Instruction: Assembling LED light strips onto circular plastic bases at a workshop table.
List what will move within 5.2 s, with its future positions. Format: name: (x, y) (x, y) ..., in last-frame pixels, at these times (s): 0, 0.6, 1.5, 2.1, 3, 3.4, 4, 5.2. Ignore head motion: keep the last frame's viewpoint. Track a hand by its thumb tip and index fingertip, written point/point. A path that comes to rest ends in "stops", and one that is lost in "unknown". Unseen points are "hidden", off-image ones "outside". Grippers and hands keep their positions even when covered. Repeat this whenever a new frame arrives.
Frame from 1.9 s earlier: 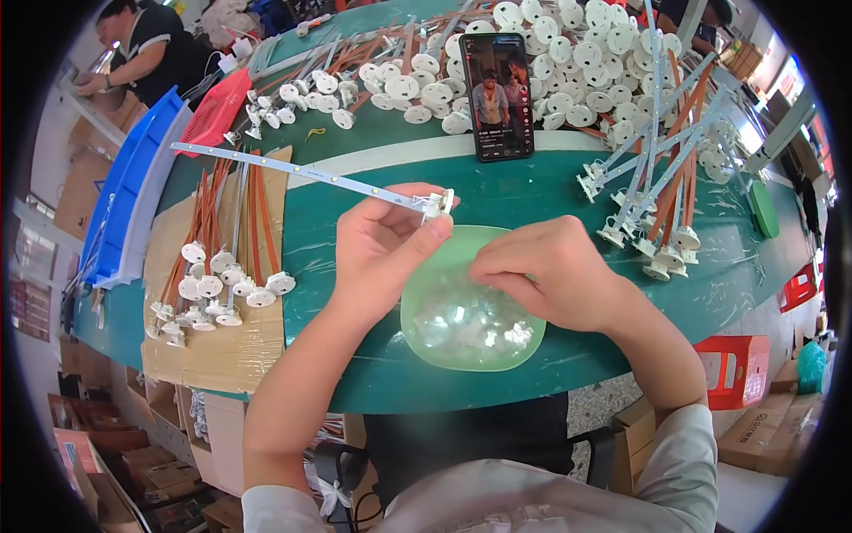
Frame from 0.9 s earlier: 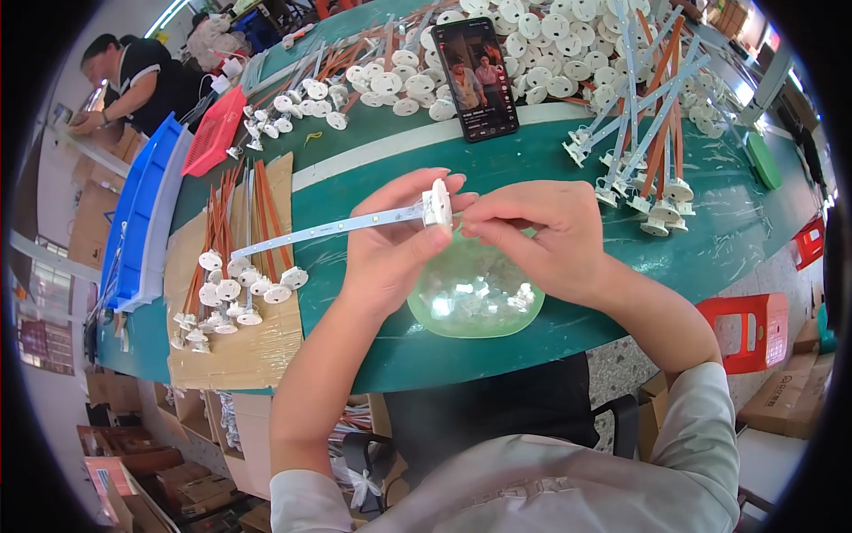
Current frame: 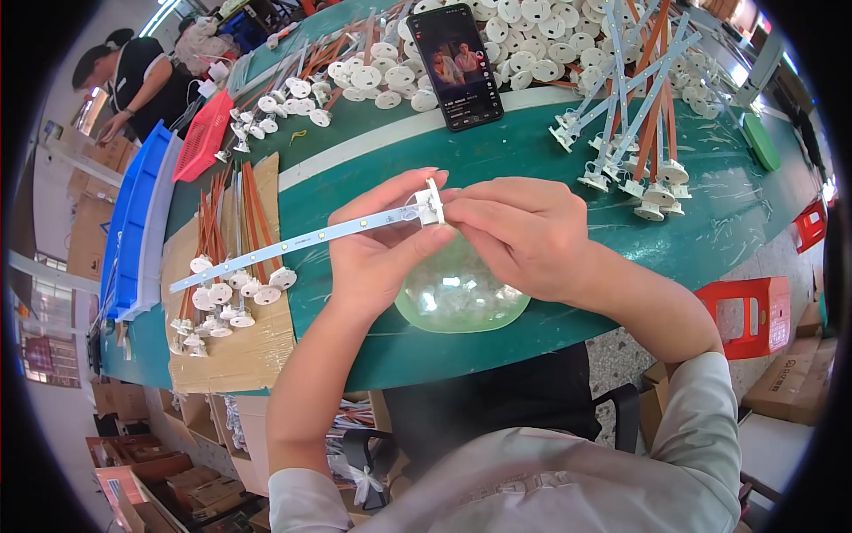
LED strip with round white base: (319, 236) (330, 217) (344, 222) (257, 179) hidden hidden hidden hidden
left hand: (446, 232)/(432, 167) (425, 260)/(440, 179) (434, 254)/(442, 178) (378, 232)/(372, 191) (267, 241)/(249, 236) (376, 170)/(360, 180) (359, 176)/(348, 190) (363, 177)/(357, 186)
right hand: (462, 220)/(451, 209) (459, 242)/(454, 230) (464, 234)/(461, 230) (449, 250)/(438, 228) (458, 231)/(465, 233) (471, 221)/(475, 225) (493, 298)/(508, 289) (718, 144)/(708, 148)

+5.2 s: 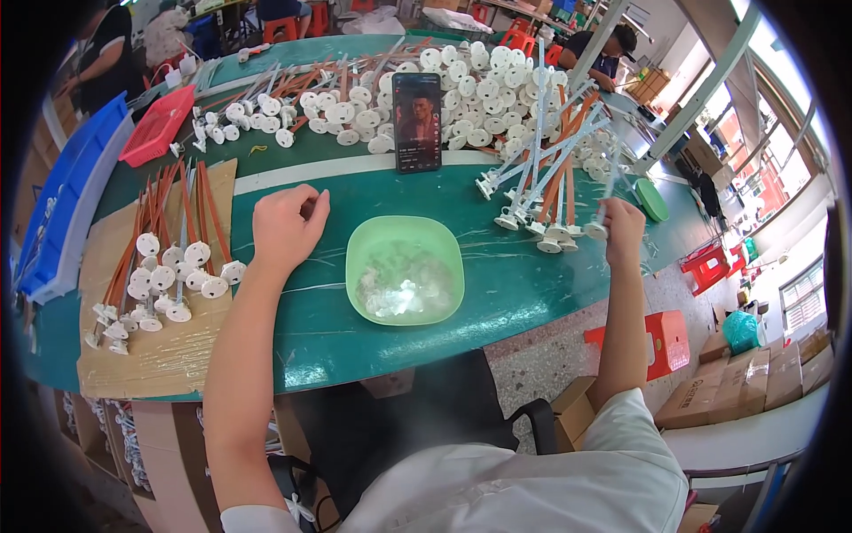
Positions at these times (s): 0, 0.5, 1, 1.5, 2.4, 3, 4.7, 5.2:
LED strip with round white base: (610, 184) (501, 142) (477, 149) (474, 146) (478, 145) (479, 147) hidden (477, 142)
left hand: (324, 194)/(315, 202) (178, 444)/(187, 432) (351, 396)/(365, 375) (372, 378)/(388, 354) (380, 389)/(405, 357) (358, 413)/(400, 367) unknown
right hand: (607, 198)/(599, 202) (504, 130)/(493, 118) (480, 154)/(470, 147) stops

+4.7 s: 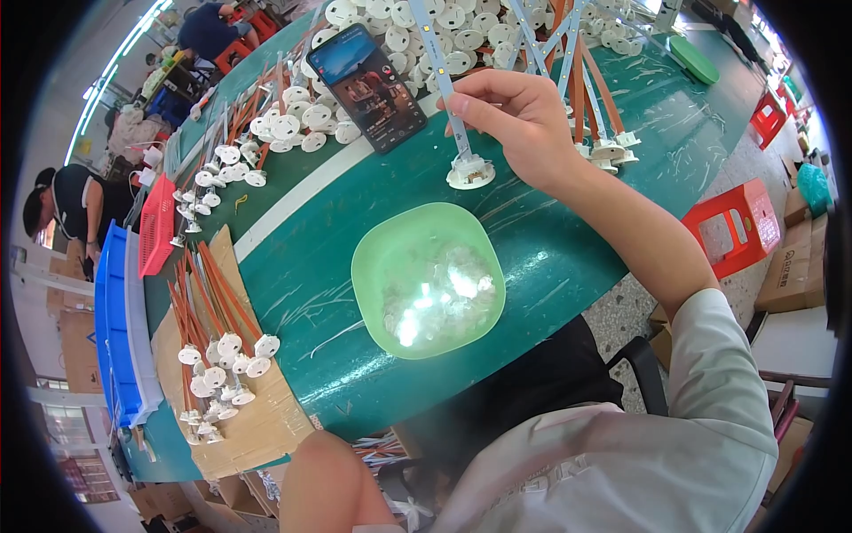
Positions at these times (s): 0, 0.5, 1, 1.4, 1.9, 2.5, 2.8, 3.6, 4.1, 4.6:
LED strip with round white base: hidden (442, 82) (424, 66) (408, 83) (401, 99) (233, 160) (230, 180) (270, 206) (253, 202) (251, 203)

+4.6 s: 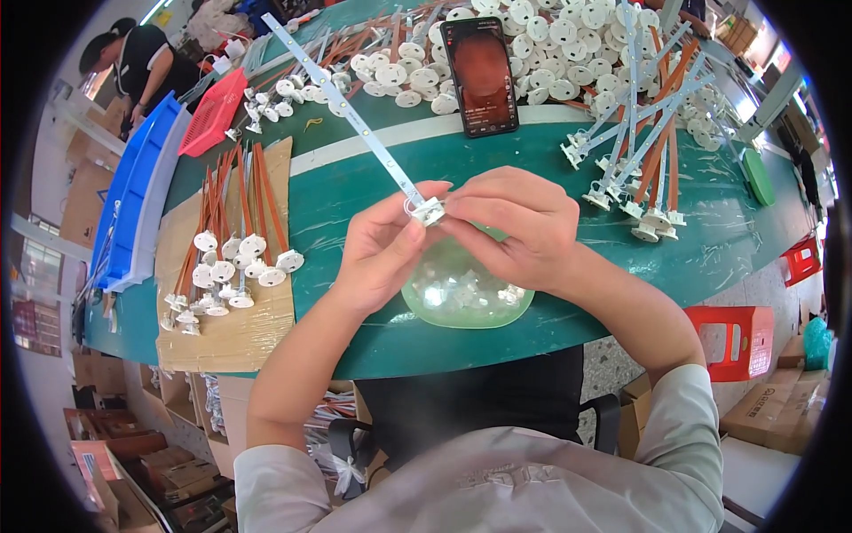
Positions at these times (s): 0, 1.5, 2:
LED strip with round white base: (354, 120) (405, 149) (403, 149)
left hand: (419, 226)/(447, 184) (426, 265)/(472, 215) (438, 253)/(464, 201)
right hand: (457, 220)/(458, 205) (466, 246)/(463, 246) (463, 240)/(460, 231)

